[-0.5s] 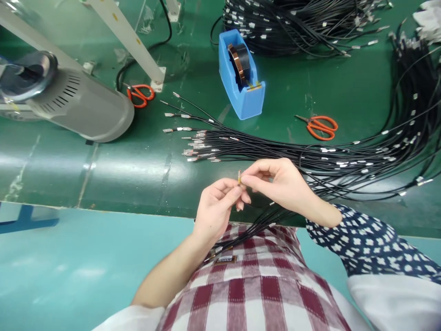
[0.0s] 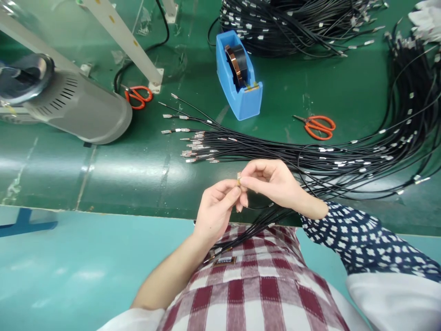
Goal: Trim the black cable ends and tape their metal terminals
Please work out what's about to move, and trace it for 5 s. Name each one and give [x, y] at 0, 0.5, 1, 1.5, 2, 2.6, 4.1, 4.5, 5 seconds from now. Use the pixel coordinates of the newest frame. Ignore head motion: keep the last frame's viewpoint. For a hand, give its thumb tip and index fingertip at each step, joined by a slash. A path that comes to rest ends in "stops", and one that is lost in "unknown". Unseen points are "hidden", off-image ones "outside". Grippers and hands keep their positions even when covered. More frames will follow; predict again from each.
black cable with metal terminal: [240, 185] [239, 189] [238, 188] [238, 186] [242, 186] [239, 189] [238, 189] [233, 193] [235, 218]
left hand: [245, 187]/[245, 191] [245, 192]/[245, 195] [245, 191]/[243, 194] [238, 183]/[235, 179] [240, 182]/[239, 183] [237, 189]/[238, 188] [237, 184]/[233, 189] [229, 187]/[229, 186] [231, 215]/[229, 221]
right hand: [238, 182]/[242, 184] [238, 188]/[244, 189] [240, 179]/[239, 177] [239, 196]/[240, 192] [245, 191]/[242, 198] [239, 193]/[243, 201] [234, 192]/[237, 203] [233, 195]/[234, 200] [253, 159]/[257, 159]

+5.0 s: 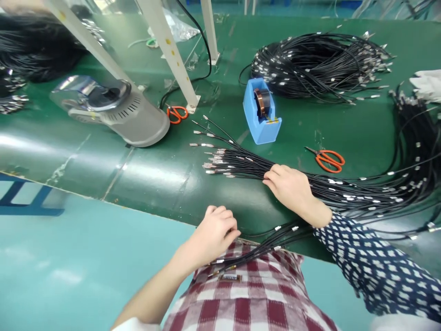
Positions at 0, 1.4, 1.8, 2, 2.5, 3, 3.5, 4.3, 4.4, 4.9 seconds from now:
orange-handled scissors: [326, 159] [336, 208] [334, 230] [334, 230] [332, 233] [333, 237] [328, 241] [326, 246] [325, 245] [322, 247]
black cable with metal terminal: [243, 234] [278, 216] [287, 225] [287, 226] [287, 230] [286, 233] [286, 238] [282, 238] stops
left hand: [239, 231]/[236, 236] [288, 216]/[291, 218] [287, 225]/[291, 227] [288, 225]/[290, 228] [286, 227]/[290, 229] [286, 230]/[291, 232] [285, 233]/[290, 235] [283, 233]/[286, 238] [283, 235]/[286, 239] [282, 237]/[284, 243]
right hand: [265, 180]/[268, 181] [323, 211]/[323, 209] [324, 229]/[348, 231] [328, 225]/[354, 232] [329, 229]/[359, 239] [327, 237]/[356, 243] [322, 244]/[349, 247] [323, 238]/[348, 249] [323, 237]/[346, 249] [319, 248]/[341, 253]

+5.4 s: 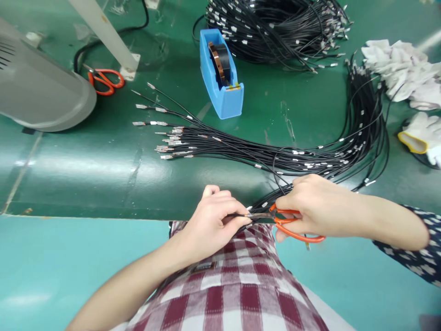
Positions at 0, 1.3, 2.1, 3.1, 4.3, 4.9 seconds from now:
orange-handled scissors: [283, 219] [283, 218] [283, 218] [267, 181] [264, 178] [267, 198]
black cable with metal terminal: [240, 216] [239, 219] [240, 219] [233, 197] [233, 193] [230, 197]
left hand: [249, 216]/[247, 222] [248, 217]/[249, 224] [248, 216]/[250, 223] [238, 197]/[238, 201] [237, 195]/[238, 194] [238, 200]/[235, 200]
right hand: [283, 217]/[300, 219] [280, 211]/[299, 216] [285, 210]/[300, 220] [243, 202]/[253, 187] [238, 193]/[250, 184] [255, 206]/[273, 199]

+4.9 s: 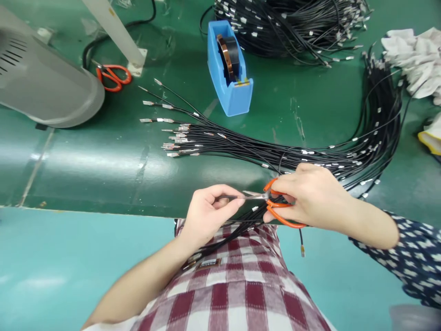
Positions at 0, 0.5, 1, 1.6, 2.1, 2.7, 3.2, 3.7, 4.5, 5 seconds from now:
orange-handled scissors: [276, 200] [277, 202] [275, 207] [278, 209] [277, 213] [277, 213] [280, 216] [279, 213] stops
black cable with metal terminal: [236, 198] [234, 202] [233, 204] [235, 205] [234, 209] stops
left hand: [245, 201]/[242, 201] [248, 207]/[245, 205] [245, 208]/[243, 206] [246, 210]/[244, 207] [245, 211]/[243, 210] [246, 213]/[246, 211] stops
right hand: [263, 208]/[281, 201] [275, 200]/[295, 205] [270, 207]/[291, 209] [269, 215]/[292, 211] [271, 213]/[292, 214] [272, 215]/[294, 217] [272, 218]/[299, 218] [278, 213]/[298, 216] [278, 211]/[296, 213] [282, 207]/[301, 212]

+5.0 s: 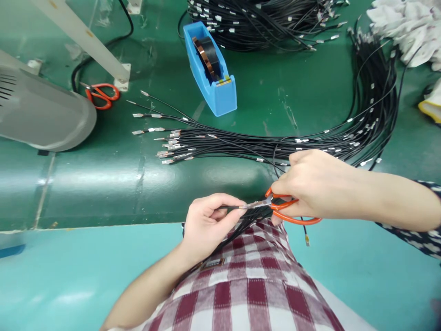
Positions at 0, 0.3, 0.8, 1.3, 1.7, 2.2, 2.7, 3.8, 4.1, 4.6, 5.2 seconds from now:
orange-handled scissors: [280, 203] [280, 204] [286, 177] [293, 132] [297, 110] [293, 117] [295, 108] [272, 188] [274, 191] [276, 194] [276, 198]
black cable with metal terminal: [234, 207] [234, 207] [231, 200] [200, 180] [195, 184] [200, 185] [207, 178] [234, 195] [235, 196] [237, 198] [238, 200]
left hand: [244, 209]/[245, 208] [243, 207]/[245, 208] [241, 201]/[239, 200] [201, 178]/[214, 180] [207, 184]/[212, 189] [209, 185]/[217, 185] [213, 181]/[218, 168] [236, 195]/[244, 199] [236, 197]/[244, 201] [237, 198]/[244, 201] [236, 201]/[244, 203]
right hand: [278, 198]/[297, 201] [276, 204]/[297, 205] [266, 186]/[293, 185] unknown

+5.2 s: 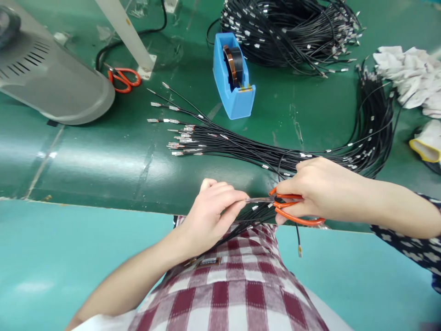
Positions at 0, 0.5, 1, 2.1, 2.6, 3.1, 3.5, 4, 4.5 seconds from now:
orange-handled scissors: [284, 202] [284, 204] [284, 206] [283, 207] [308, 130] [300, 132] [307, 129] stops
black cable with metal terminal: [244, 200] [244, 201] [245, 201] [246, 204] [230, 190] [214, 190] [218, 192] [220, 203] [220, 204]
left hand: [243, 200]/[249, 204] [243, 201]/[249, 205] [243, 202]/[249, 206] [243, 203]/[249, 206] [227, 189]/[239, 190] [220, 188]/[213, 189] [225, 190]/[218, 190] [225, 197]/[223, 199] [222, 195]/[224, 198]
right hand: [282, 201]/[304, 203] [284, 201]/[302, 205] [280, 206]/[303, 211] [279, 211]/[305, 215] [300, 134]/[312, 134] [298, 131]/[298, 135] [209, 177]/[217, 179] [206, 184]/[216, 188] [212, 187]/[221, 187]

